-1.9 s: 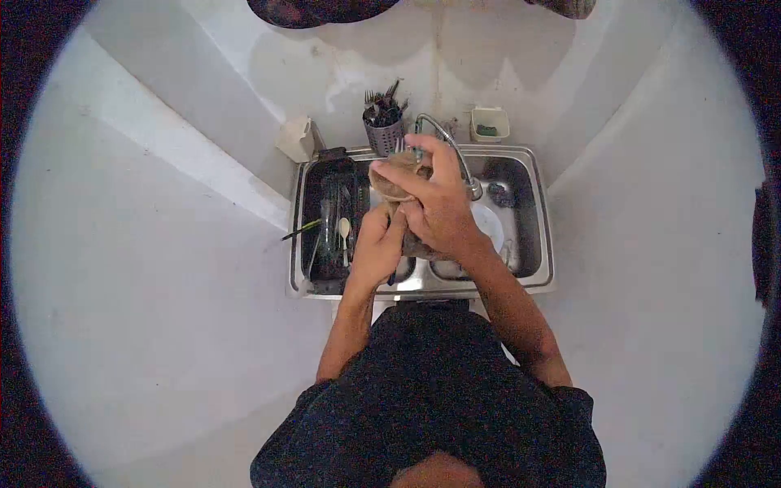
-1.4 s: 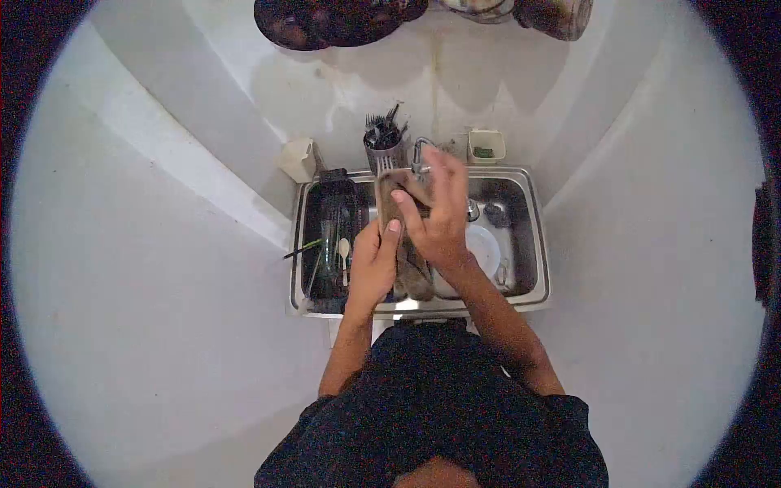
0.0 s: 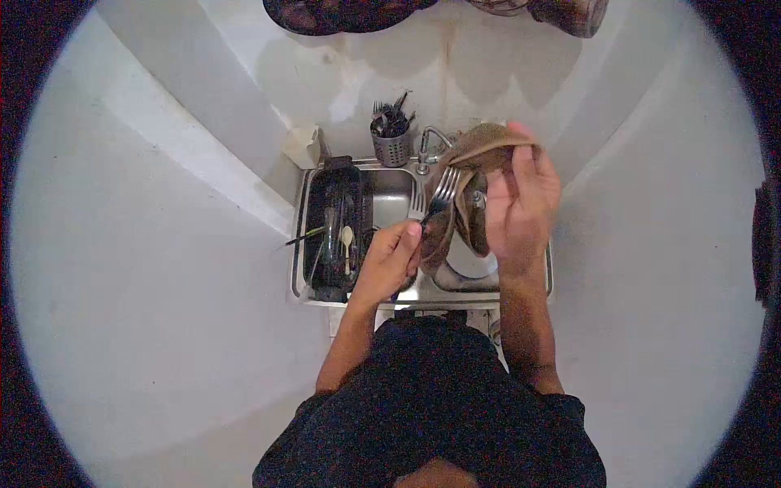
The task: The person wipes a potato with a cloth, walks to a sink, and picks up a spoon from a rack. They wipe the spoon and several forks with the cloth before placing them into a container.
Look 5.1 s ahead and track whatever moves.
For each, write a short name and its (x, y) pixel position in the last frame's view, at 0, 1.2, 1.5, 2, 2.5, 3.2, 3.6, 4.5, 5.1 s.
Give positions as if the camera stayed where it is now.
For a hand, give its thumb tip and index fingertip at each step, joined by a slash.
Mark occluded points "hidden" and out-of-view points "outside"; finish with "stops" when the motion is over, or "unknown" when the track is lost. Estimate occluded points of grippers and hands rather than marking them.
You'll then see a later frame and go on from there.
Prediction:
brown cloth: (470, 177) (407, 214) (436, 199) (383, 268) (427, 219) (444, 245) (468, 192) (444, 240) (433, 248)
pair of blue-handled forks: (421, 220) (386, 215) (386, 197) (367, 194) (367, 213) (410, 223) (400, 222) (396, 222) (407, 226)
left hand: (416, 226)/(427, 246) (407, 210)/(410, 197) (368, 187)/(405, 189) (339, 181)/(384, 188) (366, 196)/(376, 219) (411, 231)/(414, 254) (405, 231)/(404, 252) (397, 234)/(393, 257) (413, 246)/(406, 267)
right hand: (527, 147)/(504, 124) (410, 181)/(398, 161) (455, 150)/(449, 133) (382, 241)/(367, 229) (442, 171)/(437, 153) (441, 171)/(437, 159) (506, 151)/(500, 133) (462, 199)/(454, 164) (430, 183)/(423, 171)

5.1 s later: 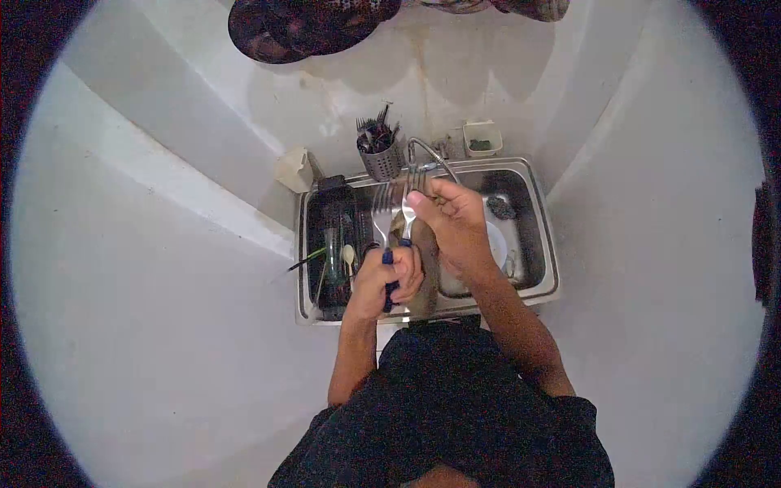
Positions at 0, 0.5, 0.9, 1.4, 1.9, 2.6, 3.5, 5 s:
brown cloth: (423, 262) (440, 219) (406, 220) (420, 284) (418, 270) (407, 288) (392, 262) (407, 293)
pair of blue-handled forks: (395, 244) (398, 238) (382, 234) (388, 234) (365, 229) (331, 218) (325, 214) (340, 214)
left hand: (403, 264)/(400, 284) (407, 261)/(397, 282) (388, 251)/(386, 275) (399, 263)/(392, 279) (362, 213)/(367, 203) (327, 196)/(334, 196) (324, 192)/(327, 200) (325, 192)/(344, 188)
right hand: (412, 199)/(404, 187) (448, 162)/(437, 152) (426, 231)/(393, 209) (401, 226)/(397, 213) (391, 226)/(387, 219) (392, 272)/(399, 275) (387, 254)/(371, 223) (369, 235)/(376, 217)

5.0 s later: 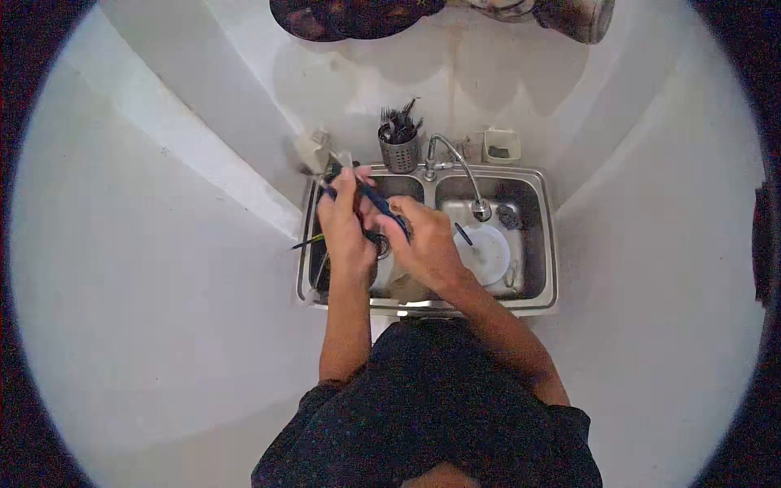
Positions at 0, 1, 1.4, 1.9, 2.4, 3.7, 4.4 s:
brown cloth: (410, 283) (420, 231) (386, 245) (427, 259) (402, 252) (412, 272) (453, 269)
pair of blue-handled forks: (356, 195) (372, 203) (356, 201) (372, 203) (363, 196) (397, 211) (340, 192)
left hand: (344, 171)/(364, 171) (365, 183)/(396, 171) (325, 180)/(360, 164) (354, 176)/(392, 178) (353, 180)/(372, 190) (411, 213)/(401, 185) (350, 180)/(352, 165)
right hand: (382, 220)/(391, 204) (405, 207)/(400, 183) (391, 271)/(379, 254) (430, 207)/(422, 192) (410, 244)/(394, 233) (410, 207)/(410, 220) (530, 260)/(526, 225)

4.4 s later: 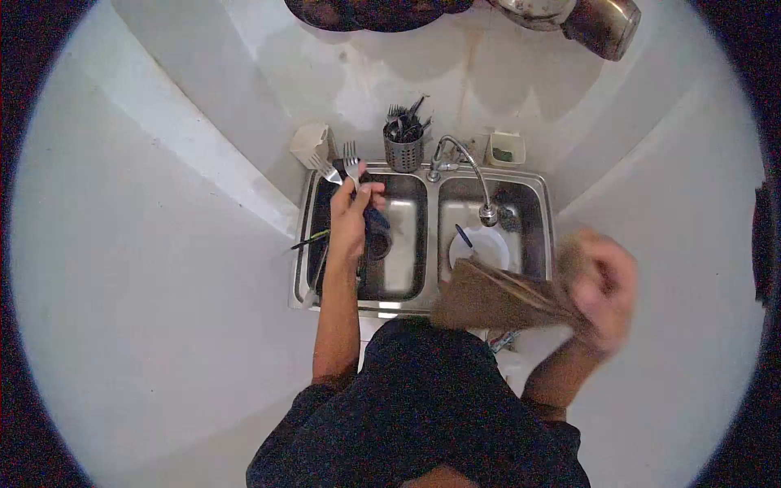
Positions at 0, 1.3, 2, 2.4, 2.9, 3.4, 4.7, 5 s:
brown cloth: (506, 296) (581, 383) (569, 426) (570, 414) (580, 396) (566, 417) (557, 435) (565, 378)
pair of blue-handled forks: (354, 195) (376, 178) (377, 122) (396, 121) (397, 123) hidden hidden hidden
left hand: (366, 183)/(367, 167) (383, 163)/(386, 165) (380, 110)/(373, 110) (405, 125)/(392, 118) (399, 129)/(392, 118) (355, 168)/(357, 174) (361, 232)/(359, 230) (352, 229)/(347, 221)
right hand: (585, 293)/(575, 254) (678, 402)/(684, 390) (654, 462)/(662, 453) (658, 453)/(663, 445) (672, 425)/(676, 418) (648, 454)/(662, 450) (641, 455)/(657, 437) (657, 391)/(673, 361)

